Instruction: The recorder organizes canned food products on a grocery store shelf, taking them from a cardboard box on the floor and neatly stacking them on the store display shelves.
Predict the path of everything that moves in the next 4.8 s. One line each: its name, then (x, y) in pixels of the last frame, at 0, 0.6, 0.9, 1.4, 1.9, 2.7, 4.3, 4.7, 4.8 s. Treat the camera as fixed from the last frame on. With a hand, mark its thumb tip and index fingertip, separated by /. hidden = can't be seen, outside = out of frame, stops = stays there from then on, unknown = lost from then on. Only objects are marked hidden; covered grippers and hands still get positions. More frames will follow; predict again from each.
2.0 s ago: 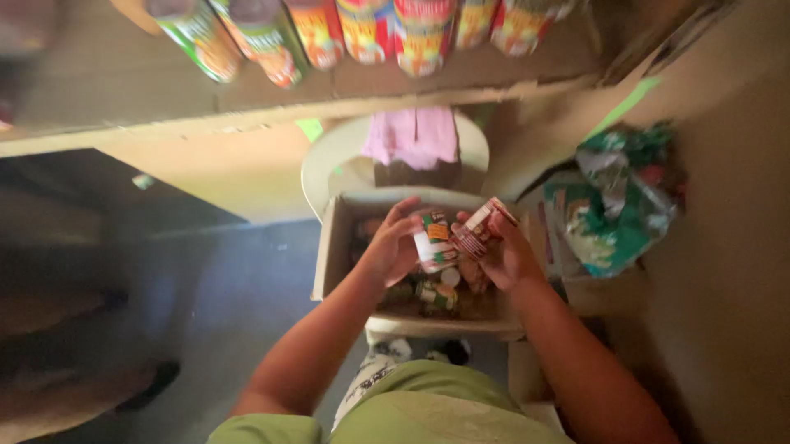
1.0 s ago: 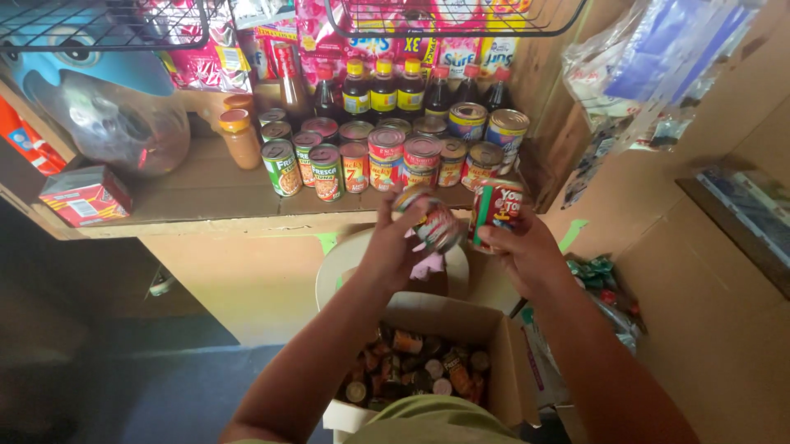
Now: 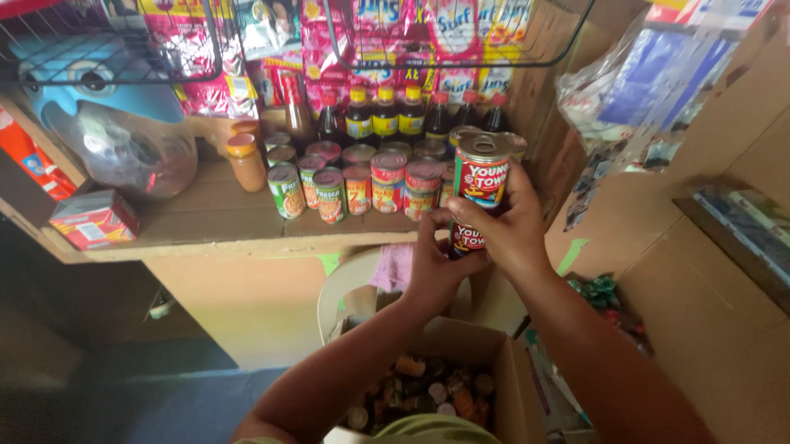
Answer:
red Young's Town sardine can: (468, 234) (545, 17) outside outside outside outside hidden hidden hidden
red Young's Town sardine can: (480, 170) outside outside outside outside outside hidden hidden hidden
left hand: (488, 256)/(458, 220) (573, 41)/outside outside outside outside outside unknown
right hand: (455, 201)/(472, 161) outside outside outside outside outside unknown

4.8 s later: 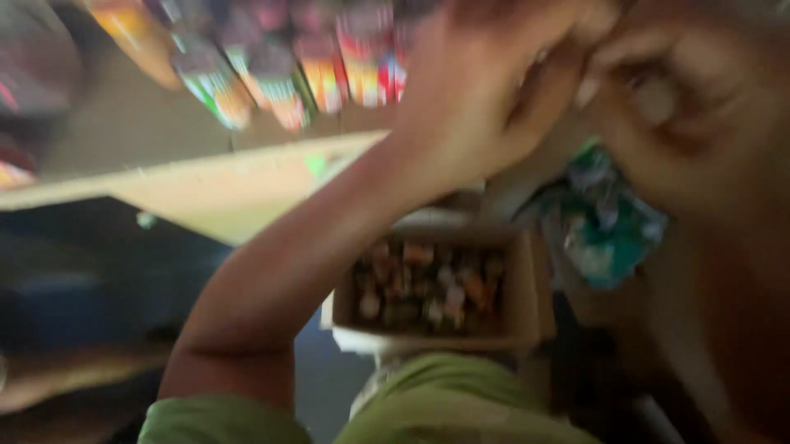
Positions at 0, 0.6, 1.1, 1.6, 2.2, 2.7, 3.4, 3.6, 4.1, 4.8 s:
red Young's Town sardine can: hidden hidden hidden hidden hidden hidden (441, 246) (432, 241) (457, 234) (483, 221)
red Young's Town sardine can: hidden hidden hidden hidden hidden hidden (488, 271) (487, 270) (504, 241) (574, 202)
left hand: (567, 50)/(566, 33) (416, 295)/(413, 288) (428, 254)/(430, 243) (416, 281)/(414, 271) (428, 252)/(421, 244) (451, 264)/(443, 241) (453, 250)/(432, 235) (437, 242)/(423, 234) (444, 214)/(471, 217) (474, 248)/(471, 182)
right hand: (590, 85)/(596, 75) (454, 304)/(458, 295) (458, 324)/(457, 313) (453, 315)/(453, 303) (457, 310)/(456, 297) (460, 284)/(475, 259) (478, 270)/(482, 266) (484, 270)/(485, 271) (516, 251)/(499, 227) (597, 220)/(580, 177)

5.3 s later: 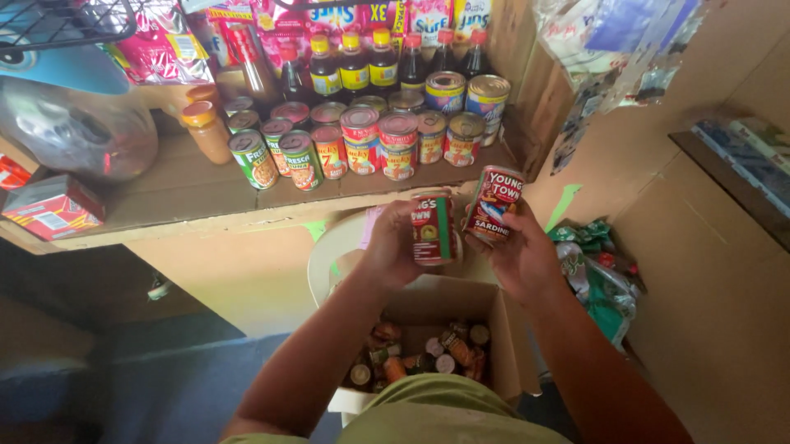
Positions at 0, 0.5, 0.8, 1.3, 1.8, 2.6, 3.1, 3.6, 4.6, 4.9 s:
red Young's Town sardine can: (433, 229) (443, 234) (450, 236) (457, 225) (493, 125) outside outside outside hidden hidden
red Young's Town sardine can: (494, 203) (512, 174) (491, 158) (478, 147) (529, 9) outside outside outside hidden hidden
left hand: (417, 205)/(447, 199) (421, 194)/(454, 206) (431, 189)/(467, 207) (442, 187)/(464, 186) (471, 74)/(501, 72) outside outside outside outside (527, 82)/(529, 61)
right hand: (508, 216)/(497, 190) (520, 183)/(515, 159) (505, 167)/(498, 132) (477, 173)/(487, 117) (511, 77)/outside outside outside outside outside (532, 61)/(535, 39)

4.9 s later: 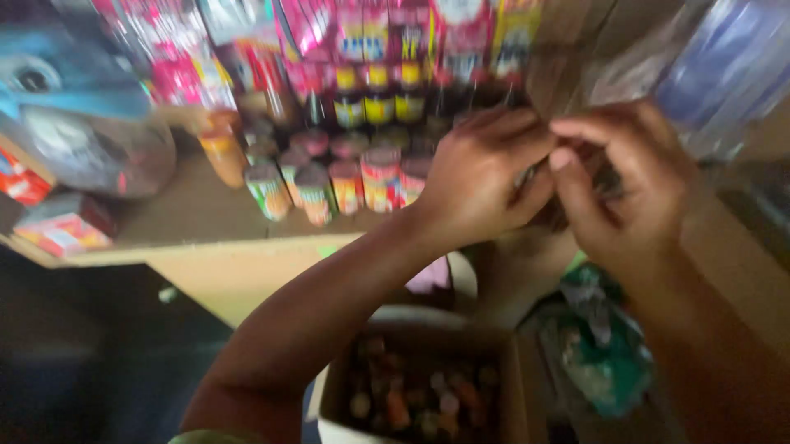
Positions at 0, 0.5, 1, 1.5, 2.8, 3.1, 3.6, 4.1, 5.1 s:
green Young's Town sardine can: hidden hidden hidden hidden hidden hidden hidden (436, 374) (464, 259)
green Young's Town sardine can: hidden hidden hidden hidden hidden (458, 412) (466, 419) (475, 391) (516, 260)
left hand: (550, 165)/(555, 144) (442, 382)/(442, 376) (436, 425)/(454, 404) (422, 415)/(437, 404) (450, 404)/(439, 394) (449, 407)/(437, 409) (439, 389)/(445, 374) (425, 372)/(429, 354) (466, 264)/(469, 226)
right hand: (558, 147)/(563, 125) (482, 373)/(477, 366) (494, 413)/(497, 401) (478, 427)/(473, 417) (471, 441)/(466, 426) (456, 431)/(461, 391) (468, 440)/(475, 419) (465, 393)/(473, 385) (513, 281)/(508, 241)

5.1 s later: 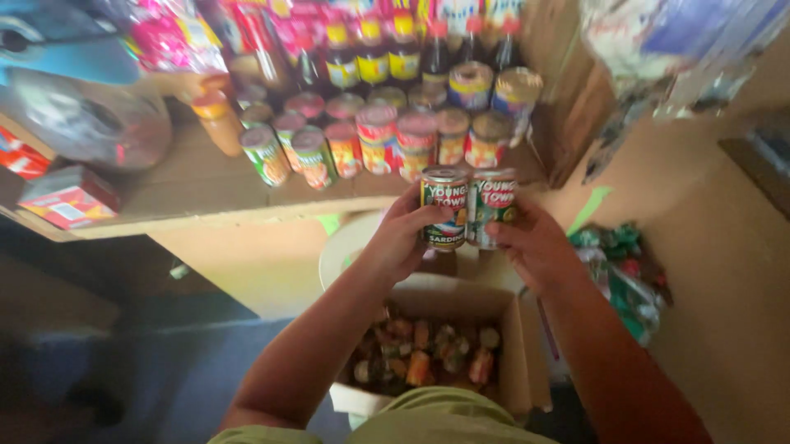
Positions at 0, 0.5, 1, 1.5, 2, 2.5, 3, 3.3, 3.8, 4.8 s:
green Young's Town sardine can: (444, 208) (443, 145) (444, 117) (455, 96) outside outside outside outside outside outside
green Young's Town sardine can: (494, 208) (504, 47) outside outside outside hidden outside outside outside outside
left hand: (446, 212)/(450, 179) (451, 152)/(454, 105) (440, 113)/(447, 65) (464, 99)/(451, 45) outside outside outside outside outside outside
right hand: (490, 227)/(487, 192) (486, 74)/(512, 2) (472, 45)/outside (430, 33)/outside outside outside outside outside outside outside

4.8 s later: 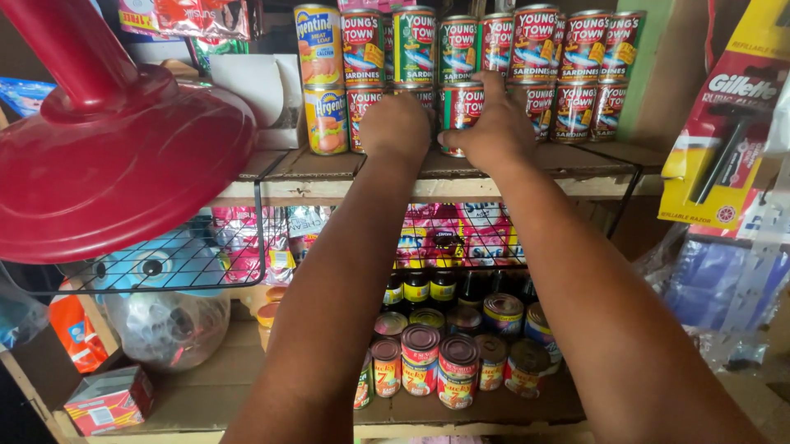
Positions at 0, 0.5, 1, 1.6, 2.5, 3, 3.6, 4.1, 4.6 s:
left hand: (429, 114)/(407, 115) (416, 115)/(400, 116) outside outside outside outside outside outside outside
right hand: (443, 143)/(480, 77) (496, 96)/(517, 86) (526, 438)/(525, 421) outside outside outside outside outside outside

